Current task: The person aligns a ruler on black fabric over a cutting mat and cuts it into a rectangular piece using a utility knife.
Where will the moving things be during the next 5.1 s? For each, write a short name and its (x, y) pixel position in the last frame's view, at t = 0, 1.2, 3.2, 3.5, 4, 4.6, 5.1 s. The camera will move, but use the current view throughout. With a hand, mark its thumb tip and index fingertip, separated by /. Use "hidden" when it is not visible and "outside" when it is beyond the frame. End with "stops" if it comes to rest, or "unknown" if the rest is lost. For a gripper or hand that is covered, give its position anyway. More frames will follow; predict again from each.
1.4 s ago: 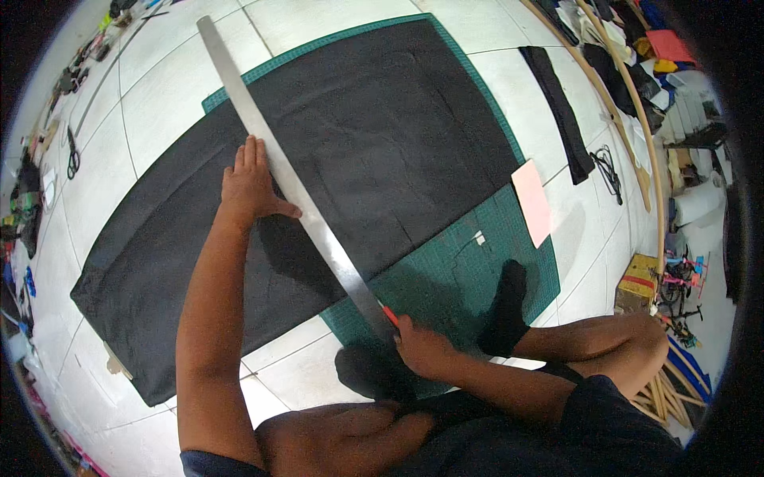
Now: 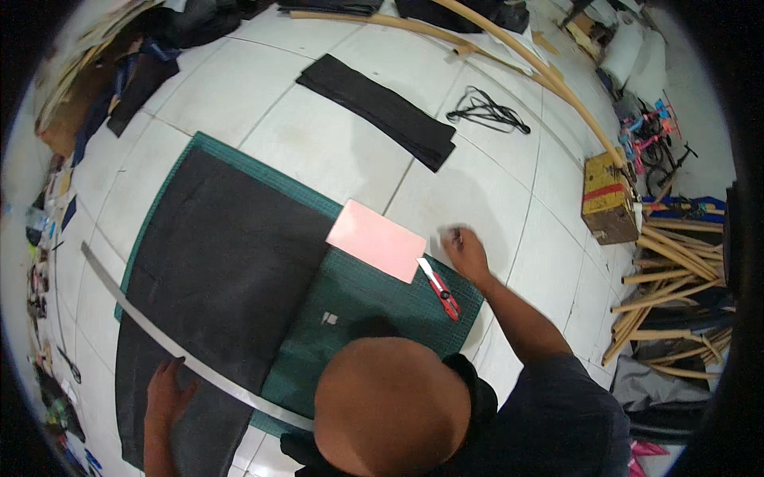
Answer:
pink rectangular card: (376, 241) (376, 241) (376, 241) (374, 238) (413, 246) stops
black fabric strip: (251, 203) (251, 203) (251, 203) (251, 203) (251, 203) (254, 203) (262, 192)
left hand: (192, 385)/(177, 360) (275, 335)/(268, 320) (155, 371)/(151, 366) (185, 358)/(179, 352) (303, 323)/(291, 305) (285, 308)/(279, 297) (288, 254)/(294, 260)
right hand: (444, 240)/(451, 231) (440, 126)/(442, 133) (276, 371)/(259, 350) (338, 243)/(350, 213) (348, 248)/(366, 236) (311, 243)/(325, 238) (320, 222)/(324, 214)

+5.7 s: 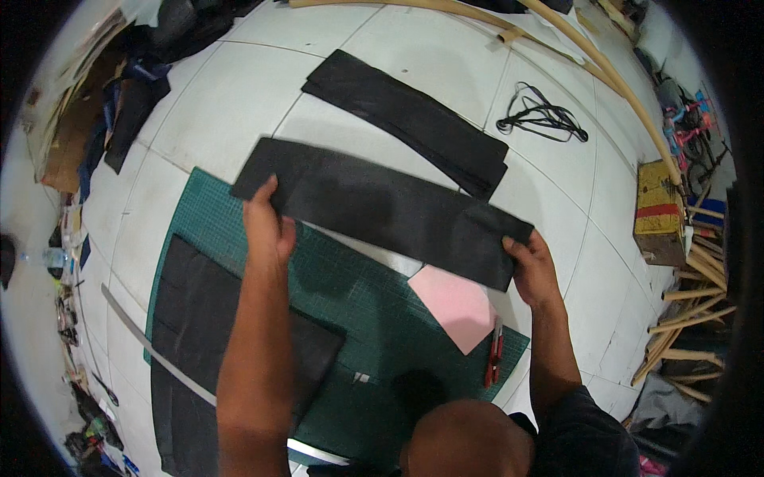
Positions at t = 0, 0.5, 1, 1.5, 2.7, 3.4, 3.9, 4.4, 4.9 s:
black fabric strip: (382, 210) (415, 119) (414, 129) (414, 129) (414, 129) hidden hidden hidden hidden
black fabric strip: (227, 292) (227, 292) (227, 292) (236, 309) (320, 234) (416, 121) (422, 164) stops
black fabric strip: (212, 332) (212, 332) (212, 332) (212, 332) (212, 332) (212, 332) (212, 332) (225, 343) (255, 338)
left hand: (272, 179)/(273, 170) (301, 140)/(267, 127) (337, 371)/(317, 334) (318, 358)/(306, 332) (203, 224)/(203, 220) (286, 248)/(287, 219) (287, 381)/(298, 362) (288, 377)/(297, 366) (260, 344)/(249, 317)
right hand: (504, 239)/(500, 224) (495, 153)/(497, 153) (373, 347)/(373, 326) (327, 357)/(336, 341) (424, 245)/(431, 236) (497, 164)/(517, 166) (359, 381)/(353, 362) (318, 397)/(320, 363) (333, 351)/(340, 340)

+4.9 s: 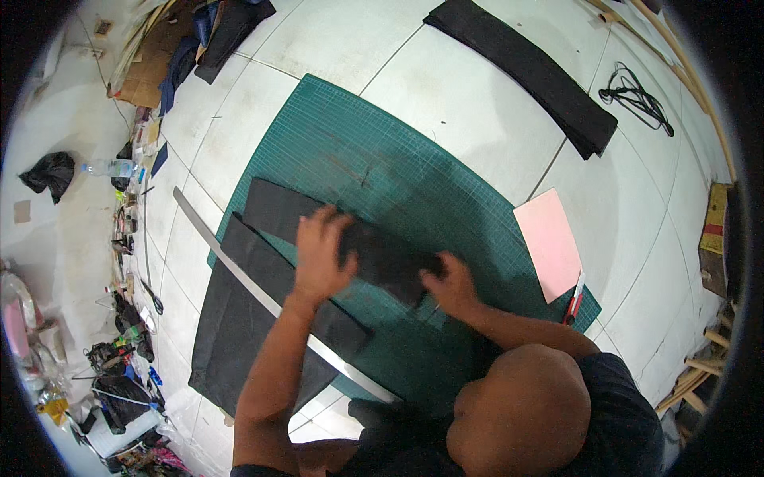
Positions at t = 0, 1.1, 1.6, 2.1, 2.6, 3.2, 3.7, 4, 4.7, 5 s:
black fabric strip: (346, 242) (526, 45) (530, 74) (525, 69) stops
black fabric strip: (281, 283) (281, 283) (281, 283) (285, 292) (285, 286) (294, 287) (376, 258) (391, 254) (394, 252) (394, 244)
left hand: (348, 252)/(345, 220) outside (315, 304)/(330, 280) (323, 313)/(333, 295) (322, 309)/(331, 302) (336, 306)/(347, 293) (284, 256)/(265, 231) (303, 245)/(294, 221) (293, 250)/(286, 241) (284, 249)/(285, 248)
right hand: (422, 273)/(429, 264) (614, 116)/(613, 119) (590, 148)/(598, 141) (401, 330)/(394, 318) (368, 329)/(367, 310) (356, 324)/(361, 304) (457, 267)/(458, 246) (480, 246)/(475, 222) (486, 242)/(489, 218) (493, 235)/(495, 217)

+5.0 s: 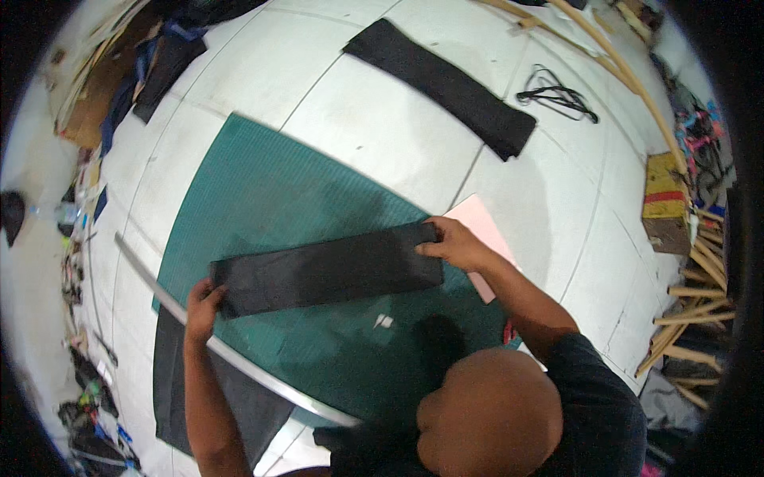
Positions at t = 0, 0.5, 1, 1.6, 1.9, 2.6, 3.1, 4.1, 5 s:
long metal ruler: (220, 347) (220, 347) (220, 347) (220, 347) (220, 347) (219, 321) (210, 336) (212, 338) (262, 257)
large black fabric sheet: (221, 394) (221, 394) (221, 394) (221, 394) (221, 394) (221, 394) (221, 394) (229, 382) (259, 306)
black fabric strip: (327, 270) (432, 93) (446, 96) (434, 86) stops
left hand: (224, 285)/(225, 284) (312, 41)/(304, 25) (368, 39)/(360, 4) (201, 393)/(186, 379) (251, 412)/(231, 408) (264, 390)/(239, 390) (263, 391)/(240, 390) (175, 298)/(167, 283) (189, 177)/(186, 174)
right hand: (423, 249)/(423, 231) (539, 140)/(542, 138) (526, 130)/(537, 134) (353, 238)/(353, 212) (288, 371)/(279, 337) (331, 394)/(313, 363) (299, 394)/(286, 366) (287, 395)/(291, 384) (355, 276)/(366, 268)

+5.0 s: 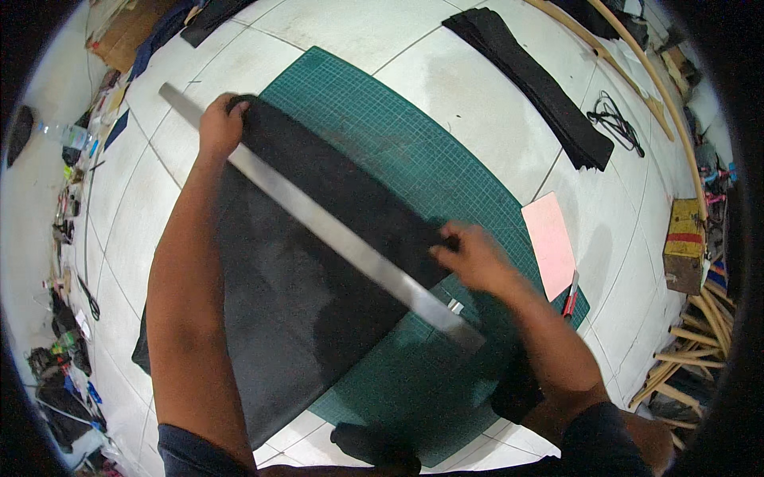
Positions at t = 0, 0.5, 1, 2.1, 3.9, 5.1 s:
long metal ruler: (313, 215) (360, 162) (361, 135) (423, 145) (363, 118) (364, 148)
large black fabric sheet: (286, 274) (329, 225) (285, 248) (287, 245) (308, 251) (316, 239)
left hand: (244, 103)/(239, 100) (285, 91)/(269, 67) (227, 405)/(219, 406) (255, 401)/(253, 402) (176, 281)/(157, 286) (312, 163)/(280, 125)
right hand: (434, 252)/(445, 246) (480, 179)/(486, 170) (471, 231)/(487, 201) (561, 275)/(573, 246) (506, 275)/(500, 244) (491, 293)/(500, 266)

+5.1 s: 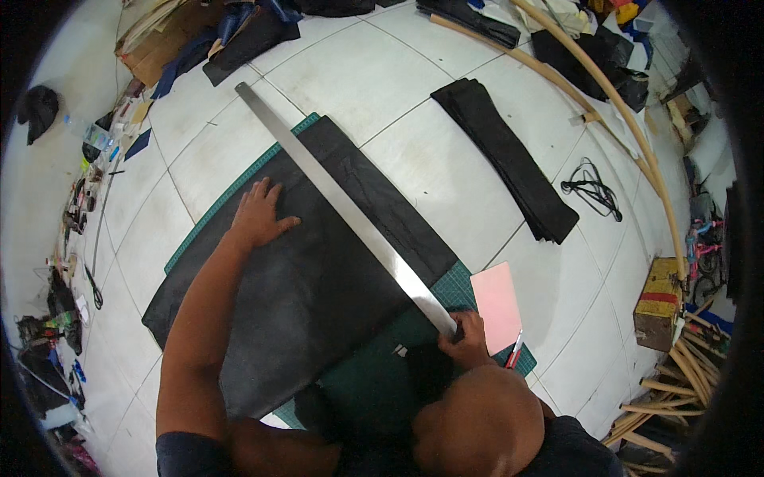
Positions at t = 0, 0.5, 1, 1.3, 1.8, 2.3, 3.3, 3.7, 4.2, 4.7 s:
long metal ruler: (346, 209) (356, 242) (350, 236) (347, 232) (348, 226) (343, 218) (348, 231) stops
pink rectangular card: (497, 308) (499, 299) (496, 306) (474, 214) (385, 214) (390, 216) (381, 215) stops
left hand: (300, 220)/(278, 182) (319, 208)/(289, 166) (323, 199)/(286, 162) (325, 203)/(289, 161) (326, 205)/(295, 156) (323, 204)/(297, 156) (318, 214)/(293, 159) stops
right hand: (442, 341)/(453, 320) (478, 311)/(498, 296) (508, 296)/(519, 293) (489, 201)/(494, 196) (387, 197)/(399, 182) (428, 335)/(442, 312) (399, 226)/(415, 200) stops

